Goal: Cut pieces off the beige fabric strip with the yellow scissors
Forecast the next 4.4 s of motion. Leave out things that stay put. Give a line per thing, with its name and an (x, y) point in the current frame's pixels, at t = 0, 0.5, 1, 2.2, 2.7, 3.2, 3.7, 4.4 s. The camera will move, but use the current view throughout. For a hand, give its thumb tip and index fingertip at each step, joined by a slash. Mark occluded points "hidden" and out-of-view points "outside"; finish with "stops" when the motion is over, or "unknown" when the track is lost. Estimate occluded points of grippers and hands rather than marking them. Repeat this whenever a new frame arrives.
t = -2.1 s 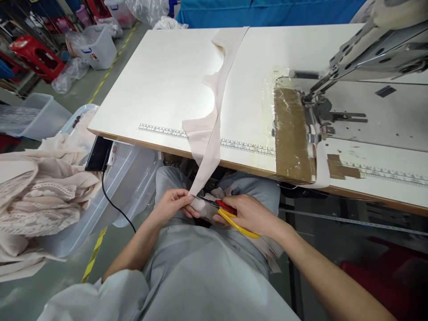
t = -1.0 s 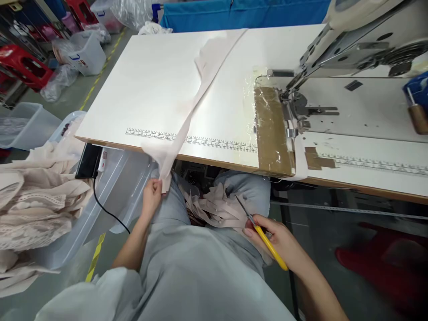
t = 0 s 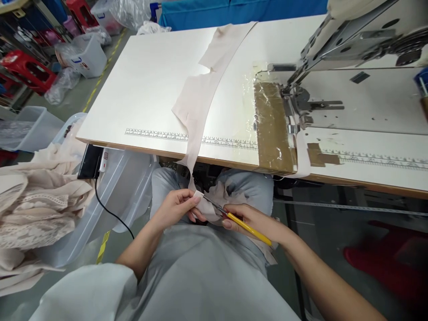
yellow-handled scissors: (234, 218) (230, 217) (226, 215) (359, 292) (237, 234) (231, 228) (224, 224) (219, 220)
beige fabric strip: (197, 116) (197, 115) (196, 115) (206, 120) (206, 130) stops
left hand: (204, 196)/(201, 204) (201, 196)/(197, 205) (203, 196)/(198, 206) (194, 171)/(191, 178) (196, 204)/(194, 211) (193, 201)/(192, 209) (195, 201)/(194, 212) (196, 202)/(193, 213)
right hand: (219, 224)/(234, 225) (214, 217)/(235, 220) (213, 215)/(232, 218) (332, 278)/(340, 282) (220, 237)/(240, 239) (215, 232)/(236, 231) (208, 223)/(229, 225) (205, 218)/(226, 222)

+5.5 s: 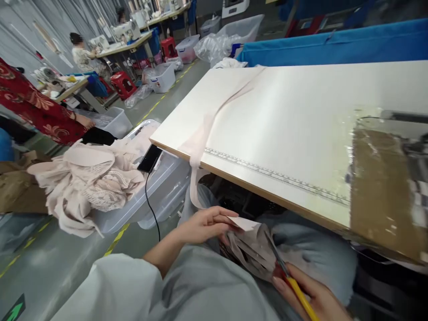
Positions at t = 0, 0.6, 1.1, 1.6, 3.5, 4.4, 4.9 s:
yellow-handled scissors: hidden (291, 275) (286, 281) (280, 278) hidden (267, 266) (261, 260)
beige fabric strip: (199, 141) (201, 141) (203, 139) (203, 140) (265, 157) (266, 158) (267, 153)
left hand: (229, 221)/(235, 220) (252, 231)/(246, 234) (251, 228)/(242, 235) (248, 228)/(241, 234) (237, 231)/(233, 236) (236, 233)/(230, 241) (234, 232)/(227, 240)

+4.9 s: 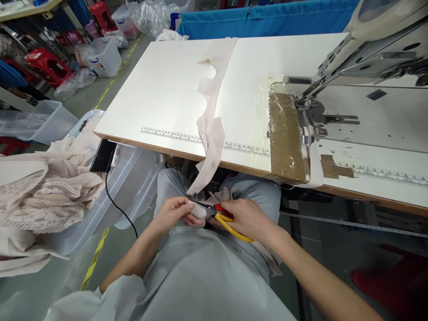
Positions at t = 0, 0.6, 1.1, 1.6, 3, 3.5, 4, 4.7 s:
yellow-handled scissors: (221, 217) (267, 236) (260, 233) (242, 227) (241, 223) hidden hidden (230, 224)
beige fabric strip: (211, 125) (202, 124) (167, 122) (170, 123) (172, 120) (186, 126) (209, 131) (207, 133)
left hand: (196, 203)/(194, 212) (177, 174)/(178, 179) (211, 209)/(211, 208) (210, 202)/(209, 210) (218, 187)/(213, 188) (188, 108)/(187, 116) (202, 204)/(201, 209) (199, 204)/(200, 209)
right hand: (212, 218)/(230, 219) (246, 229)/(264, 238) (239, 229)/(250, 237) (226, 227)/(243, 231) (227, 213)/(233, 218) (385, 261)/(349, 265) unknown

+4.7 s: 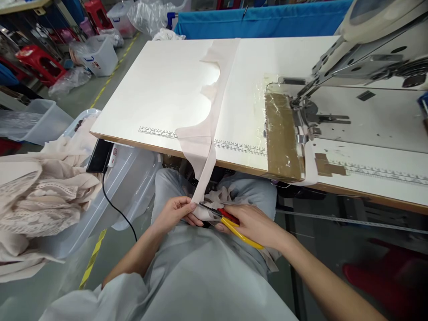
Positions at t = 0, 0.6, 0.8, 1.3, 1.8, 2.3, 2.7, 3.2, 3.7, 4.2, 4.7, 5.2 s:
yellow-handled scissors: (229, 222) (226, 221) (222, 216) (233, 225) (258, 232) (245, 231) (234, 229) (230, 228) (220, 221) (221, 223) hidden hidden
beige fabric strip: (205, 132) (205, 131) (205, 131) (208, 126) (190, 125) (147, 121) (147, 123) (148, 123) (147, 121) (146, 124) (156, 122) (201, 124)
left hand: (198, 203)/(199, 208) (198, 203)/(198, 210) (199, 204)/(196, 211) (190, 188)/(189, 182) (169, 181)/(166, 184) (201, 205)/(198, 210) (201, 208)/(198, 213) (200, 207)/(196, 214) (196, 209)/(193, 217) (205, 204)/(204, 209) (158, 103)/(160, 103) (197, 192)/(193, 198)
right hand: (215, 221)/(234, 223) (215, 218)/(235, 224) (212, 218)/(230, 220) (221, 222)/(239, 229) (240, 227)/(257, 235) (224, 225)/(237, 232) (218, 229)/(231, 230) (213, 229)/(232, 228) (208, 226)/(227, 223) (208, 214)/(219, 219) unknown

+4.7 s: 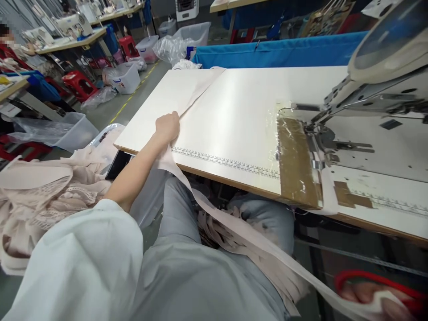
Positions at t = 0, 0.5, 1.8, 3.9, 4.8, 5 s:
yellow-handled scissors: hidden hidden (229, 233) (246, 229) (240, 240) (238, 238)
beige fabric strip: (171, 138) (213, 144) (213, 150) (197, 142) stops
left hand: (175, 123)/(175, 123) (206, 209)/(202, 216) (200, 214)/(199, 221) (206, 206)/(206, 213) (210, 215)/(207, 224) (210, 215)/(206, 223)

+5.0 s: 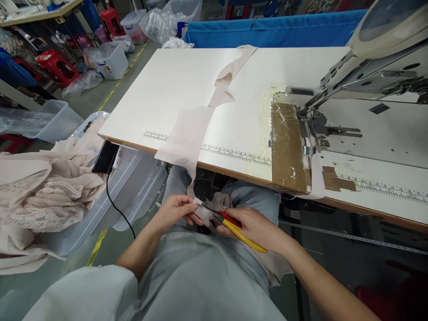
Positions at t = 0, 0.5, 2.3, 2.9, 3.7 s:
beige fabric strip: (191, 132) (192, 131) (212, 137) stops

